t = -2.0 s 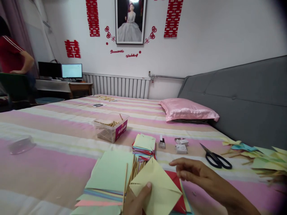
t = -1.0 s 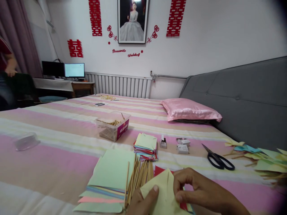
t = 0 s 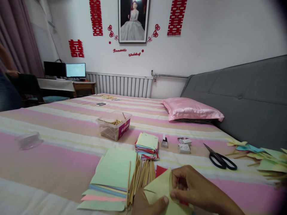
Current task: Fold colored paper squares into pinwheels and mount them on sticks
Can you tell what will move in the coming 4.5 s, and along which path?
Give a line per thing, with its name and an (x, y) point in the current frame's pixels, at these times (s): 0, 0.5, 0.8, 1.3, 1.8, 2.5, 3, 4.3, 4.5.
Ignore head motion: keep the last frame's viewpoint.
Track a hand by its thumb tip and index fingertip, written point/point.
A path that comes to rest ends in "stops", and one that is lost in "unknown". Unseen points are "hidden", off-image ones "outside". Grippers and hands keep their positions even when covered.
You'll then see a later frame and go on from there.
yellow paper pinwheel: (164, 194) (163, 192) (162, 192) (156, 186) (149, 183) (145, 181) (147, 180) (149, 180) (157, 183)
right hand: (174, 197)/(177, 195) (173, 192)/(162, 173) (168, 180)/(160, 158) (172, 163)/(168, 156) (169, 206)/(160, 197) (155, 183)/(156, 185) (156, 177)/(160, 181) (153, 172)/(157, 155) (162, 174)/(160, 154)

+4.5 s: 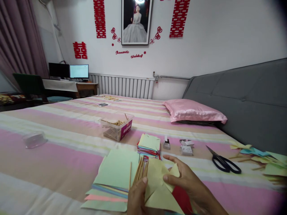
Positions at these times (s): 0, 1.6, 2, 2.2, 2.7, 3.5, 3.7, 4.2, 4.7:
yellow paper pinwheel: (161, 184) (143, 179) (142, 175) (143, 176) (146, 176) (145, 177) (149, 177) (162, 182) (165, 193)
left hand: (148, 175)/(155, 173) (145, 176)/(143, 167) (145, 177)/(142, 172) (147, 177)/(144, 173) (148, 176)/(148, 174) (147, 176)/(145, 173) (149, 175)/(149, 172) (155, 180)/(155, 178) (168, 200)/(165, 203)

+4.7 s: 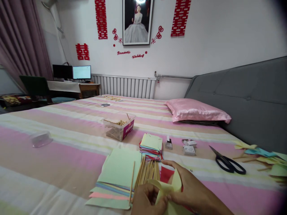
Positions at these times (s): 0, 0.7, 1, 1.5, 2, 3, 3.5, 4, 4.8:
yellow paper pinwheel: (168, 191) (164, 189) (157, 185) (147, 181) (148, 179) (151, 177) (140, 175) (147, 175) (150, 176)
left hand: (170, 199)/(167, 201) (166, 190)/(166, 188) (157, 182)/(158, 185) (148, 175)/(153, 175) (149, 175)/(151, 176) (154, 176)/(154, 175) (143, 173)/(141, 173) (150, 175)/(147, 175) (152, 174)/(149, 175)
right hand: (171, 196)/(161, 163) (165, 190)/(160, 163) (163, 182)/(161, 158) (166, 199)/(154, 189) (153, 186)/(154, 190) (155, 179)/(158, 185) (189, 162)/(187, 157) (199, 172)/(192, 167) (205, 190)/(202, 191)

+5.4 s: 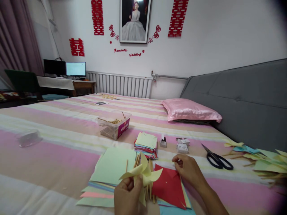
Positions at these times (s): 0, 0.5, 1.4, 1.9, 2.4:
left hand: (145, 174)/(143, 173) (145, 174)/(143, 173) (146, 173)/(145, 173) (147, 174)/(145, 173) (148, 177)/(148, 181)
right hand: (179, 164)/(173, 163) (178, 166)/(171, 166) (178, 168)/(174, 169) (177, 157)/(174, 157) (148, 188)/(146, 193)

